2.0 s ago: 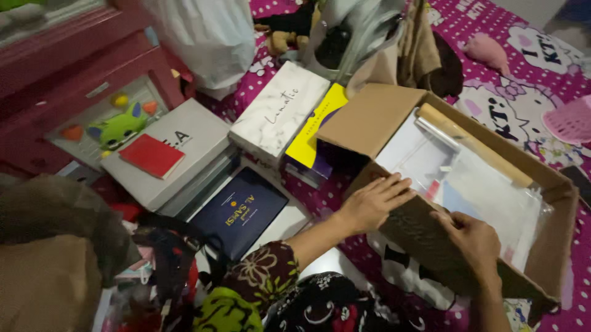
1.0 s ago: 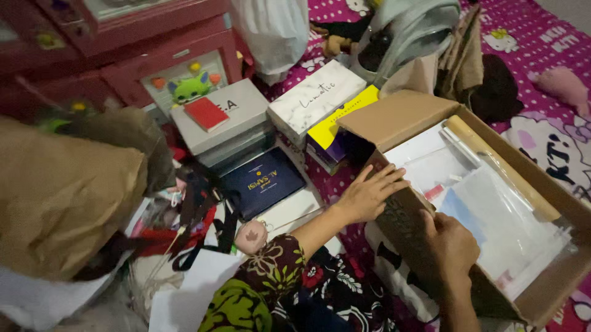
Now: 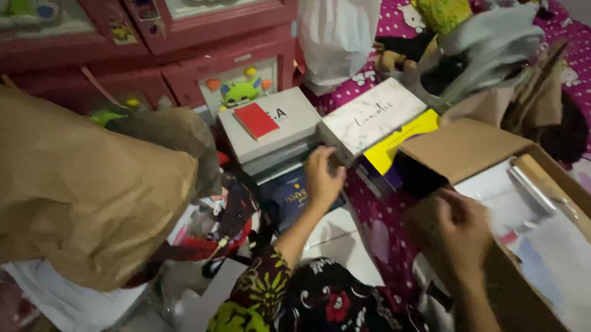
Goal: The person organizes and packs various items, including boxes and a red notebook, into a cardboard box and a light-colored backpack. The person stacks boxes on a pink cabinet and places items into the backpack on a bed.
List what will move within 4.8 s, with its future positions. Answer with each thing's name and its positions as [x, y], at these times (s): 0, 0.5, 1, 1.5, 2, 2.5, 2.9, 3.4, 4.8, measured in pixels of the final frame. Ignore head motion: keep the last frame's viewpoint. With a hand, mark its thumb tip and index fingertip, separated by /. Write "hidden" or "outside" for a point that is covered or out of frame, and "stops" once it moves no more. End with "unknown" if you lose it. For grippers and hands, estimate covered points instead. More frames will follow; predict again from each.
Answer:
grey S.E.A shoebox: [272, 124] [273, 127] [284, 127] [280, 126] [285, 127] [289, 130] [286, 130] [277, 135] [280, 128]
left hand: [342, 169]/[333, 149] [256, 151]/[228, 146] [264, 159]/[244, 152] [262, 156]/[251, 164] [260, 154]/[246, 164] [262, 161]/[252, 167] [256, 159]/[247, 169] [244, 164]/[239, 169] [245, 137]/[244, 135]
right hand: [441, 204]/[449, 198] [312, 145]/[308, 147] [312, 143]/[307, 147] [315, 153]/[312, 154] [316, 156]/[312, 160] [315, 151]/[312, 156] [316, 150]/[310, 154] [312, 153]/[313, 159] [271, 128]/[274, 126]

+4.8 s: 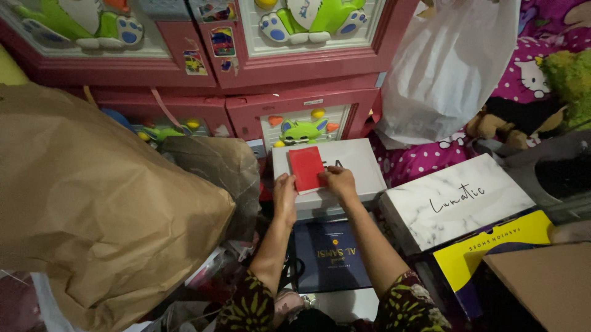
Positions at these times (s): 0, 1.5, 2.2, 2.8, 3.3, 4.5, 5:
red notebook: [307, 169] outside outside outside outside outside outside
left hand: [292, 176]/[292, 171] outside outside outside outside outside [429, 258]/[429, 248]
right hand: [322, 172]/[326, 168] outside outside outside outside outside outside

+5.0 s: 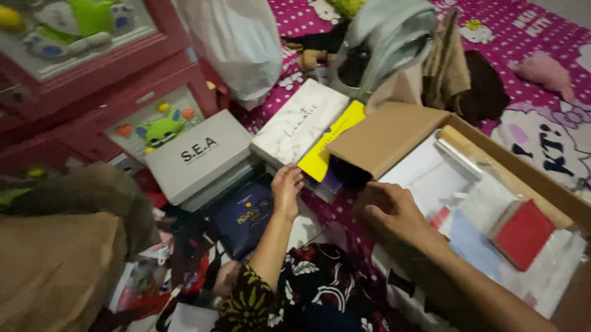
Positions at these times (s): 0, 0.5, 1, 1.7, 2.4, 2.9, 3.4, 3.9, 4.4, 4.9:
white marble Lunatic shoebox: [300, 124] [300, 124] [301, 120] [303, 119] [299, 106] [253, 107] [199, 126] [189, 133] stops
left hand: [295, 171]/[295, 165] [258, 185]/[260, 182] [279, 161]/[276, 163] [289, 149]/[273, 151] [281, 134]/[262, 140] [226, 142]/[222, 141] [170, 153]/[167, 159] [150, 160]/[164, 164] [146, 165]/[140, 160] [153, 165]/[143, 164]
right hand: [368, 208]/[370, 184] [307, 205]/[307, 194] [299, 187]/[299, 181] [299, 185]/[294, 182] [299, 184]/[297, 182] [288, 182]/[284, 180] [267, 150]/[271, 138] [250, 137]/[253, 125] [243, 137]/[250, 127] [244, 141]/[250, 126]

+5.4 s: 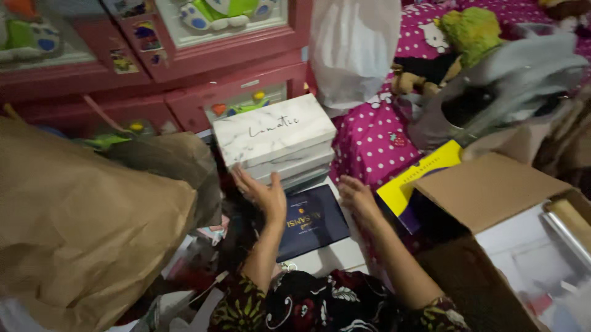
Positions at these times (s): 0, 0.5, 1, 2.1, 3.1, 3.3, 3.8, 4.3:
purple and yellow shoebox: [413, 184] [413, 184] [414, 191] [338, 197] [325, 221] [332, 218] [329, 186] [313, 170]
left hand: [274, 175]/[237, 167] [383, 206]/[368, 194] [400, 214]/[374, 204] [291, 217]/[280, 200] [301, 221]/[314, 222] [308, 223]/[324, 223] [313, 209]/[303, 194] [297, 195]/[287, 182]
right hand: [343, 188]/[342, 179] [374, 236]/[371, 228] [389, 251]/[383, 248] [391, 196]/[375, 200] [364, 179]/[356, 188] [365, 182]/[358, 184] [406, 214]/[374, 206] [378, 212]/[366, 196]

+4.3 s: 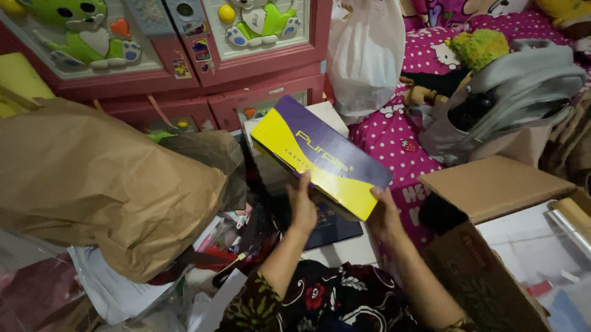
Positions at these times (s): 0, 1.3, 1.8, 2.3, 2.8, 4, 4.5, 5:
purple and yellow shoebox: [320, 159] [298, 114] [294, 115] [289, 115] stops
navy and red Al Samsi box: [331, 227] [331, 227] [331, 227] [331, 227] [331, 227] [308, 202] [310, 195] [314, 184]
left hand: [306, 175]/[298, 168] [264, 144]/[243, 137] [258, 147]/[241, 140] [252, 169]/[245, 171] [255, 174]/[249, 173] [287, 203]/[267, 210] [302, 200]/[277, 198] [355, 208]/[338, 178]
right hand: [375, 191]/[367, 181] [340, 118]/[342, 110] [336, 120]/[337, 114] [345, 144]/[350, 128] [336, 159]/[336, 142] [323, 183]/[327, 191] [326, 175]/[326, 182] [340, 161]/[333, 171]

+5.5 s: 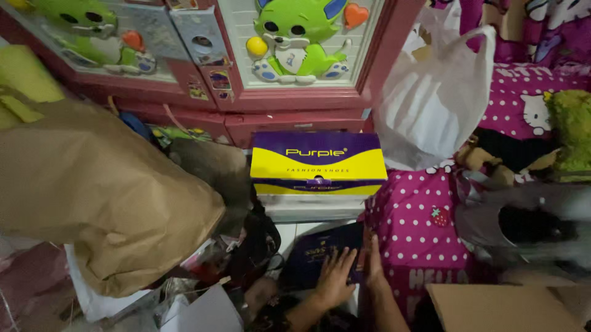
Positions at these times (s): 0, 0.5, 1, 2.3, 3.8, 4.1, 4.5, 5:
navy and red Al Samsi box: [323, 256] [357, 240] [355, 259] [330, 161] [331, 150] stops
left hand: [355, 287]/[353, 249] [359, 276]/[346, 238] [347, 280]/[333, 244] [274, 173]/[269, 158] [274, 167]/[265, 153] [276, 171]/[262, 158] [259, 185]/[253, 174] [258, 200]/[248, 189]
right hand: [374, 236]/[351, 239] [359, 260]/[334, 267] [392, 263]/[365, 256] [392, 167]/[388, 156] [392, 156]/[388, 145] [396, 156]/[387, 147] [410, 172]/[389, 170] [409, 184]/[390, 185]

